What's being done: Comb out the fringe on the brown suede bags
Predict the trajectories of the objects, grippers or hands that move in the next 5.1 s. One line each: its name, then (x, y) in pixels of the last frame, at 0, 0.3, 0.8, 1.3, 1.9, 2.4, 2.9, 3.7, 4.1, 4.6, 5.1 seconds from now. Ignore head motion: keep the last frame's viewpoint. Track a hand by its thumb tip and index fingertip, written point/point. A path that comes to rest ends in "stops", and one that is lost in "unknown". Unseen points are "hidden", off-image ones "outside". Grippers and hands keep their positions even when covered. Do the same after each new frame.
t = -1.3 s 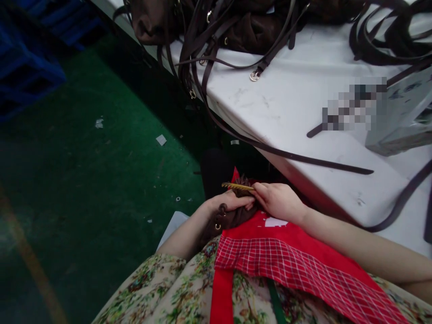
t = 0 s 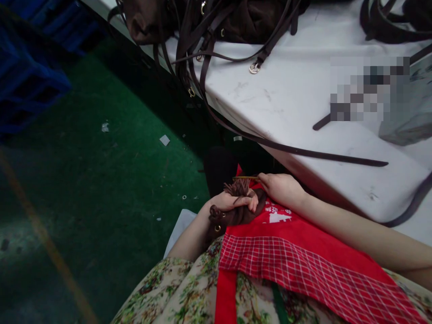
yellow wide-tooth comb: (248, 178) (254, 171) (250, 178) (242, 187) (250, 171) (245, 185) (244, 187) (235, 169) (223, 191) hidden hidden
brown suede fringed bag: (233, 214) (237, 214) (229, 213) (229, 214) (234, 211) (233, 212) (232, 213) (227, 209) (219, 221) (251, 16) hidden
left hand: (253, 199)/(251, 210) (266, 204)/(259, 214) (246, 196)/(249, 201) (249, 197)/(253, 202) (250, 195)/(253, 202) (250, 197)/(255, 202) (250, 196)/(255, 201) (238, 186)/(244, 185) (177, 174)/(194, 177) (161, 166)/(189, 169) (232, 134)/(236, 147)
right hand: (260, 181)/(263, 183) (264, 174)/(267, 177) (266, 187)/(264, 187) (261, 194)/(259, 192) (264, 179)/(266, 185) (260, 192)/(262, 194) (261, 193)/(261, 195) (245, 198)/(238, 176) (243, 218)/(235, 205) outside unknown

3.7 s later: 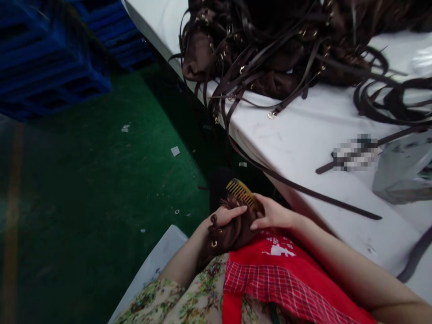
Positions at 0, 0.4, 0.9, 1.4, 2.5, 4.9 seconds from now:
yellow wide-tooth comb: (243, 193) (227, 211) (380, 44) hidden outside hidden
brown suede fringed bag: (229, 229) (218, 240) (288, 99) hidden (361, 157) hidden
left hand: (244, 208)/(248, 210) (188, 186)/(201, 192) (184, 175)/(202, 183) (249, 162)/(248, 173) (277, 155)/(283, 147) (241, 154)/(237, 152)
right hand: (249, 222)/(243, 199) (242, 243)/(236, 227) (348, 100)/(331, 97) outside (422, 179)/(411, 164) unknown

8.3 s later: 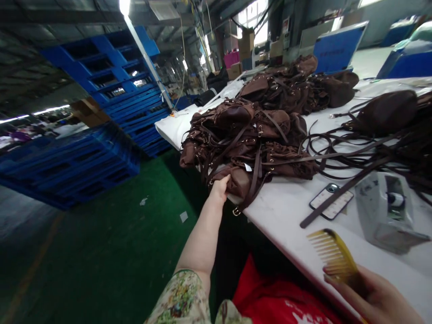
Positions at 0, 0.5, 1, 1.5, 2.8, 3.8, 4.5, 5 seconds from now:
yellow wide-tooth comb: hidden (272, 248) (260, 242) (251, 248) (250, 242) (247, 271) (236, 282) (271, 254)
brown suede fringed bag: (236, 182) (172, 312) (211, 267) (222, 272) (190, 286) (225, 263) (218, 288) (227, 307)
left hand: (230, 176)/(231, 174) (147, 323)/(148, 304) (222, 305)/(228, 286) (240, 318)/(245, 287) (198, 282)/(203, 271) (246, 308)/(226, 263) (237, 260)/(248, 263) unknown

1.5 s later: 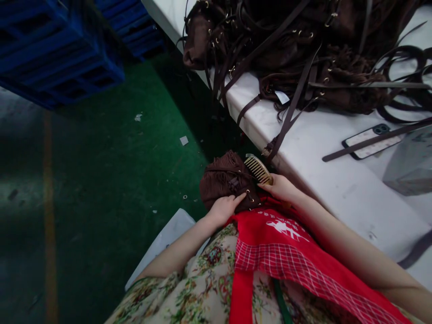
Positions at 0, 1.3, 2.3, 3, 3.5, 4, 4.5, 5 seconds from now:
yellow wide-tooth comb: (259, 170) (277, 159) (252, 185) (244, 190) (290, 175) (276, 158) (268, 197) (272, 170)
brown suede fringed bag: (226, 183) (203, 184) (229, 177) (229, 190) (236, 203) (242, 217) (237, 212) (238, 217)
left hand: (237, 210)/(245, 195) (213, 182)/(216, 176) (242, 206)/(231, 177) (252, 173)/(262, 178) unknown
right hand: (259, 187)/(261, 185) (255, 188)/(248, 174) (263, 190)/(257, 174) (246, 205)/(247, 207) (283, 194)/(285, 195) (268, 175)/(271, 178) (255, 201)/(259, 199) (261, 183)/(264, 187)

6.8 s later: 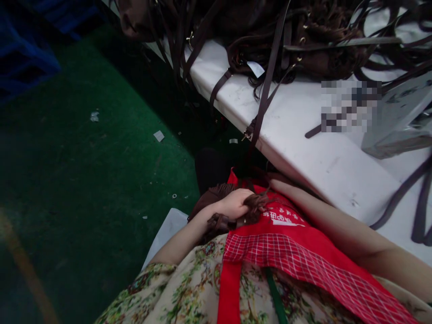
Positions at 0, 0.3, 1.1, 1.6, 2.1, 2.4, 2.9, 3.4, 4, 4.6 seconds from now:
yellow wide-tooth comb: (258, 164) (271, 155) (208, 185) (213, 170) (195, 187) (208, 164) (223, 177) (230, 178) (241, 152) (241, 182)
brown suede fringed bag: (223, 210) (215, 212) (210, 207) (215, 202) (212, 205) (215, 208) (225, 209) (201, 229) (223, 222) (222, 222)
left hand: (252, 205)/(259, 209) (262, 203)/(263, 202) (274, 223)/(280, 212) (277, 225)/(286, 214) (272, 227)/(284, 216) (177, 174)/(189, 189) (215, 157)/(225, 163) (233, 196)/(231, 190) (258, 196)/(260, 194) (249, 190)/(251, 189)

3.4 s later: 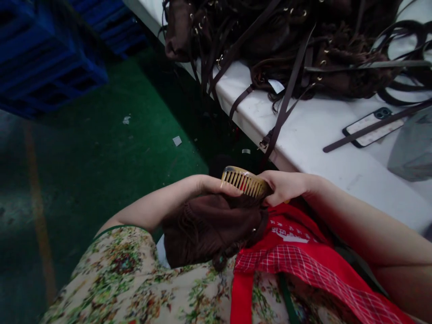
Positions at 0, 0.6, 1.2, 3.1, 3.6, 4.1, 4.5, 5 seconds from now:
yellow wide-tooth comb: (245, 183) (256, 160) (254, 189) (254, 167) (248, 170) (242, 195) (252, 178) (243, 181)
brown suede fringed bag: (213, 229) (233, 226) (232, 226) (231, 228) (232, 229) (224, 229) (225, 225) (226, 230)
left hand: (246, 199)/(245, 194) (271, 203)/(273, 203) (262, 197)/(264, 197) (267, 206)/(262, 215) (267, 218)/(269, 221) (252, 208)/(259, 200) (258, 202)/(257, 198) (265, 203)/(260, 217)
right hand: (264, 204)/(248, 200) (267, 182)/(263, 179) (270, 190)/(271, 193) (265, 175)/(266, 183) (257, 171)/(260, 176) (259, 202)/(256, 202) (268, 187)/(266, 185) (251, 182)/(253, 182)

